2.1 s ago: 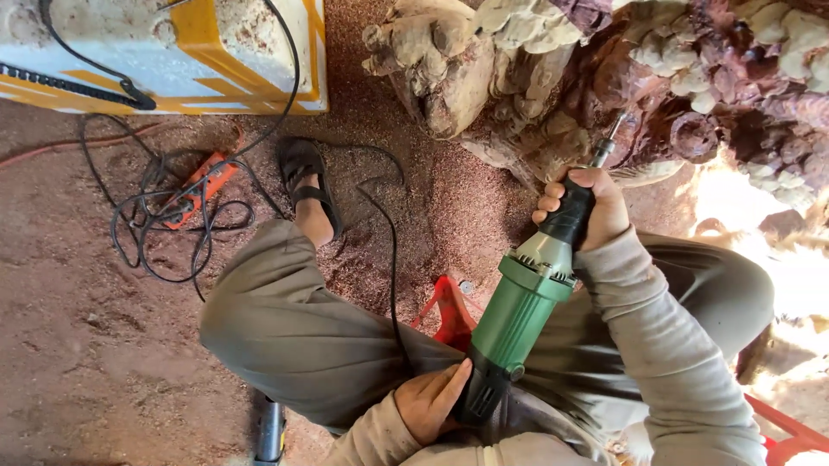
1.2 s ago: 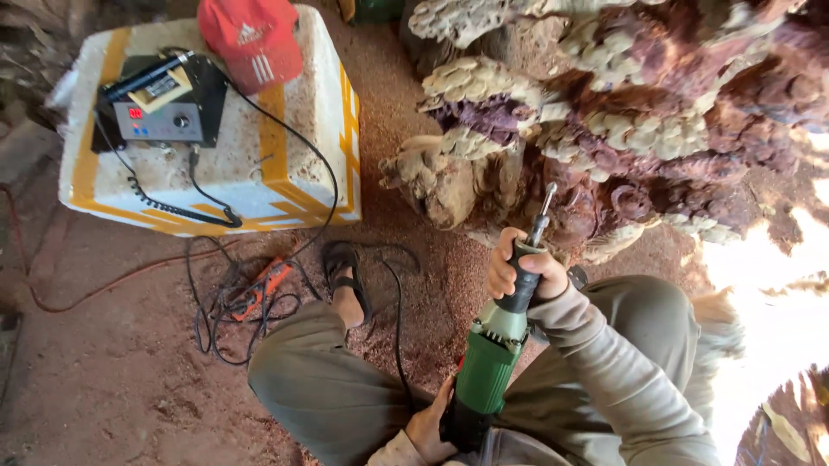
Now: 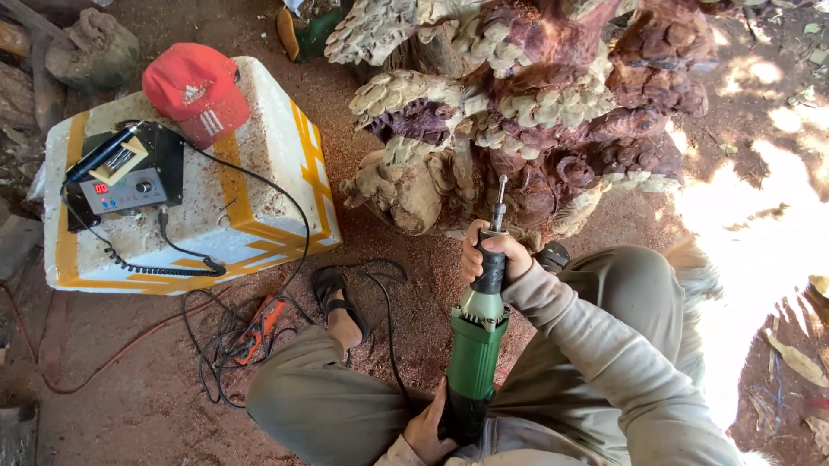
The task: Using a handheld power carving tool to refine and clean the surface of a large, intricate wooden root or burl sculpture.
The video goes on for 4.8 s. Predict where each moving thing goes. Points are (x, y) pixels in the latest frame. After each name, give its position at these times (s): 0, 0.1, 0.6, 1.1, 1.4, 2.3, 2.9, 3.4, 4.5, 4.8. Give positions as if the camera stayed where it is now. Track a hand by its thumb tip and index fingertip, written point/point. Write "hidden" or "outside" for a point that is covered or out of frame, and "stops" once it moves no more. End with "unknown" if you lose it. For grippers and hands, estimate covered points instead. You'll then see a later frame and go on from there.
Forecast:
green electric die grinder: (477, 337) (477, 337) (487, 329) (528, 305) (532, 293) (536, 292) (535, 285) (519, 265) (513, 260) (517, 266)
left hand: (456, 441)/(443, 376) (453, 439)/(440, 373) (455, 418)/(451, 393) (491, 421)/(473, 379) (492, 405)/(483, 363) (504, 408)/(488, 355) (541, 356)/(503, 311) (514, 325)/(494, 286) (511, 312)/(495, 276) (515, 311)/(496, 278)
right hand: (482, 246)/(476, 245) (484, 246)/(477, 244) (498, 241)/(493, 239) (545, 214)/(547, 218) (553, 206)/(553, 210) (553, 203)/(552, 216) (539, 204)/(547, 205) (531, 184)/(534, 182) (533, 182)/(541, 181) (553, 184)/(561, 192)

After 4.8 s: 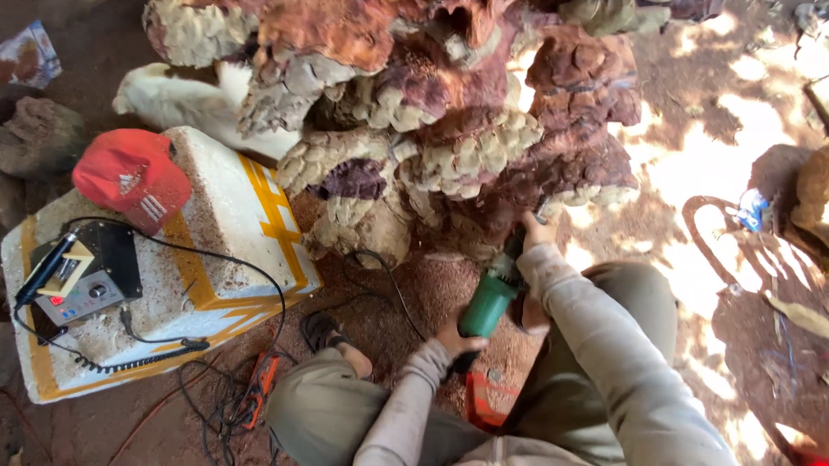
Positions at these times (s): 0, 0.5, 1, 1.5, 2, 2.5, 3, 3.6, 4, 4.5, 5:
green electric die grinder: (494, 290) (484, 310) (463, 275) (460, 261) (459, 262) (472, 274) (511, 281) (517, 285) (518, 287) (519, 296) (531, 305)
left hand: (499, 339)/(478, 302) (484, 372)/(467, 335) (450, 330)/(430, 288) (447, 313)/(426, 273) (446, 316)/(423, 275) (472, 332)/(445, 286) (520, 349)/(490, 317) (539, 355)/(510, 329) (547, 356)/(509, 329) (555, 364)/(494, 337) (581, 377)/(517, 349)
right hand: (511, 202)/(523, 204) (485, 232)/(494, 232) (493, 202)/(498, 201) (493, 194)/(497, 189) (489, 192)/(488, 192) (498, 195)/(506, 184) (514, 188)/(523, 183) (505, 194)/(510, 191) (497, 199)/(505, 194) (493, 205)/(500, 193) (492, 213)/(488, 181)

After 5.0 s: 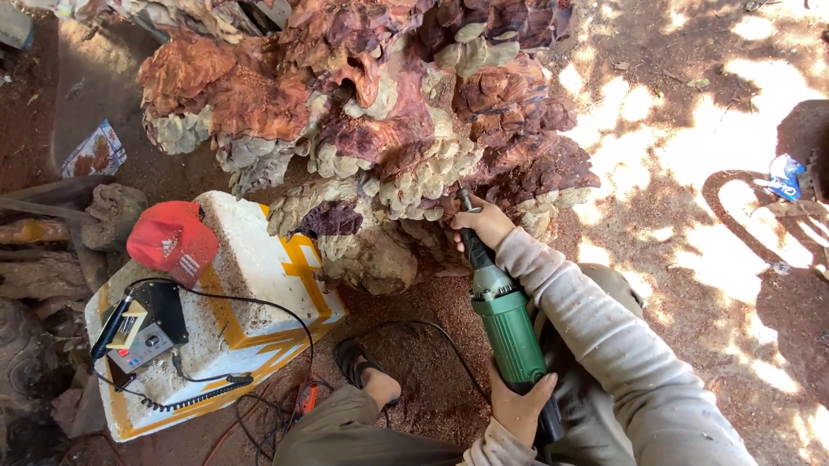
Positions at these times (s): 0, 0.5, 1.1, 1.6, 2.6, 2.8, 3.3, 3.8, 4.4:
green electric die grinder: (501, 308) (506, 314) (506, 303) (499, 278) (476, 272) (473, 270) (465, 271) (472, 279) (463, 273)
left hand: (549, 373)/(500, 352) (568, 389)/(513, 357) (546, 386)/(513, 353) (509, 360)/(488, 315) (480, 352)/(458, 309) (476, 349)/(455, 311) (467, 351)/(446, 309) (486, 360)/(465, 328) (472, 352)/(451, 318)
right hand: (453, 226)/(451, 198) (449, 231)/(456, 193) (467, 220)/(473, 210) (490, 184)/(492, 184) (478, 180)/(480, 181) (471, 180)/(474, 181) (464, 184)/(469, 184) (463, 192)/(464, 195) (459, 188)/(462, 190)

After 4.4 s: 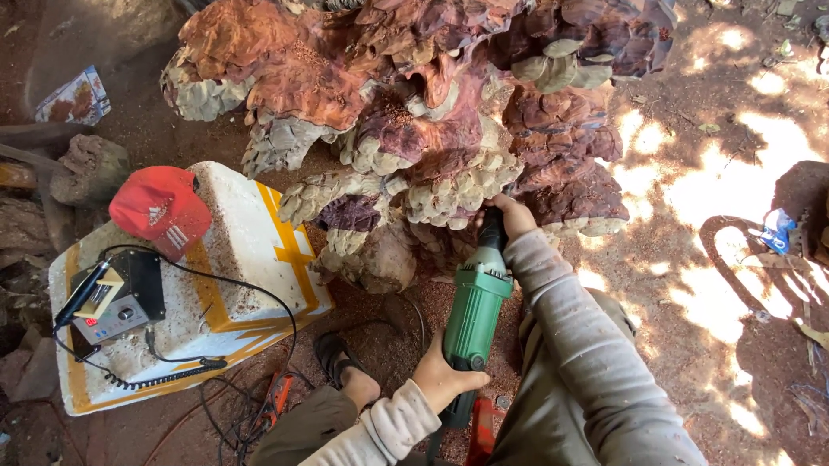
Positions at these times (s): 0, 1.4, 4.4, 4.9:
green electric die grinder: (481, 291) (487, 290) outside outside
right hand: (485, 202)/(488, 205) (499, 198)/(501, 201) outside/(260, 461) outside/(266, 463)

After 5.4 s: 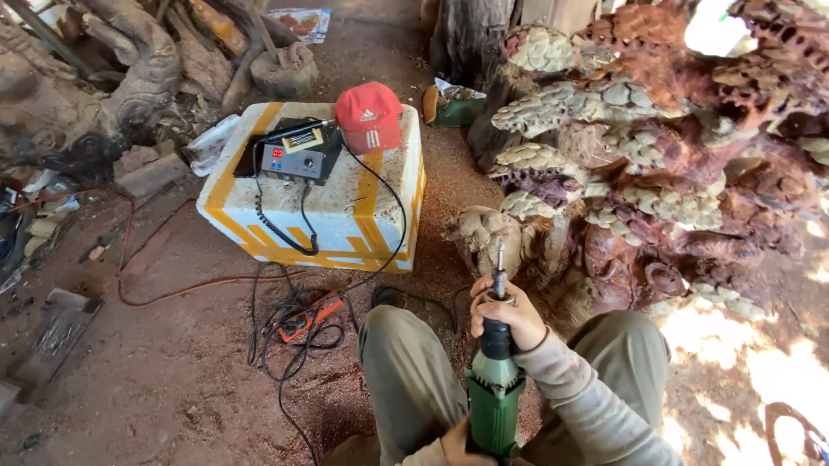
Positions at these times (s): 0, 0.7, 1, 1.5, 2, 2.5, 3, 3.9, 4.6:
green electric die grinder: (495, 386) (416, 290) (394, 274) (400, 242) (396, 219) (387, 202) (388, 206) (448, 289) (473, 289)
red plastic stool: hidden (500, 434) (506, 417) (505, 421) (496, 373) (478, 356) (479, 350) (474, 286) (474, 286)
right hand: (477, 310)/(472, 293) (497, 397)/(506, 386) (516, 436)/(515, 410) (490, 421)/(484, 410) (491, 381)/(492, 385) (470, 369)/(473, 362) (457, 362)/(461, 364) (468, 236)/(470, 246) (493, 216)/(494, 226)

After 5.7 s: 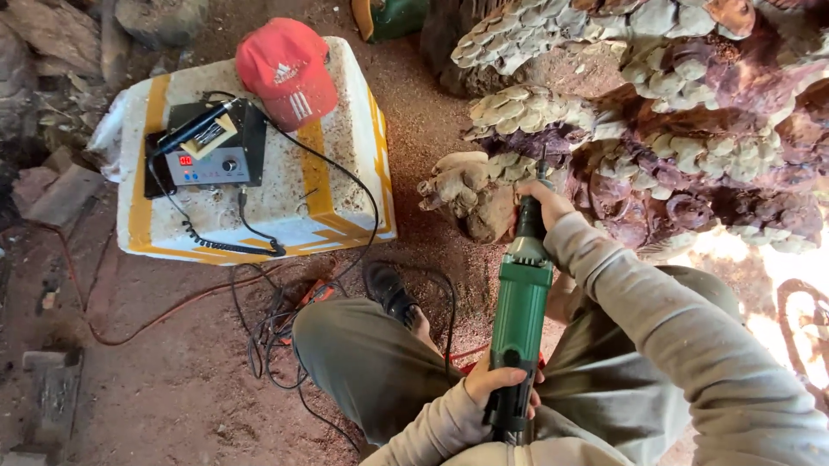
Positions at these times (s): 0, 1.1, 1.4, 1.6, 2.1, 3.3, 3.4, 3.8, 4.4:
green electric die grinder: (523, 287) (523, 270) (521, 267) (518, 267) (515, 262) (511, 249) (511, 248) (509, 248) (508, 263)
left hand: (524, 374)/(540, 362) (525, 350)/(532, 337) (525, 350)/(530, 338) (522, 349)/(530, 344) (514, 331)/(520, 310) unknown
right hand: (513, 191)/(519, 202) (517, 172)/(521, 177) (514, 174)/(517, 181) (512, 174)/(513, 185) (513, 163)/(517, 177) (512, 155)/(513, 165) (512, 154)/(513, 166) (511, 158)/(512, 167) (510, 167)/(511, 176)

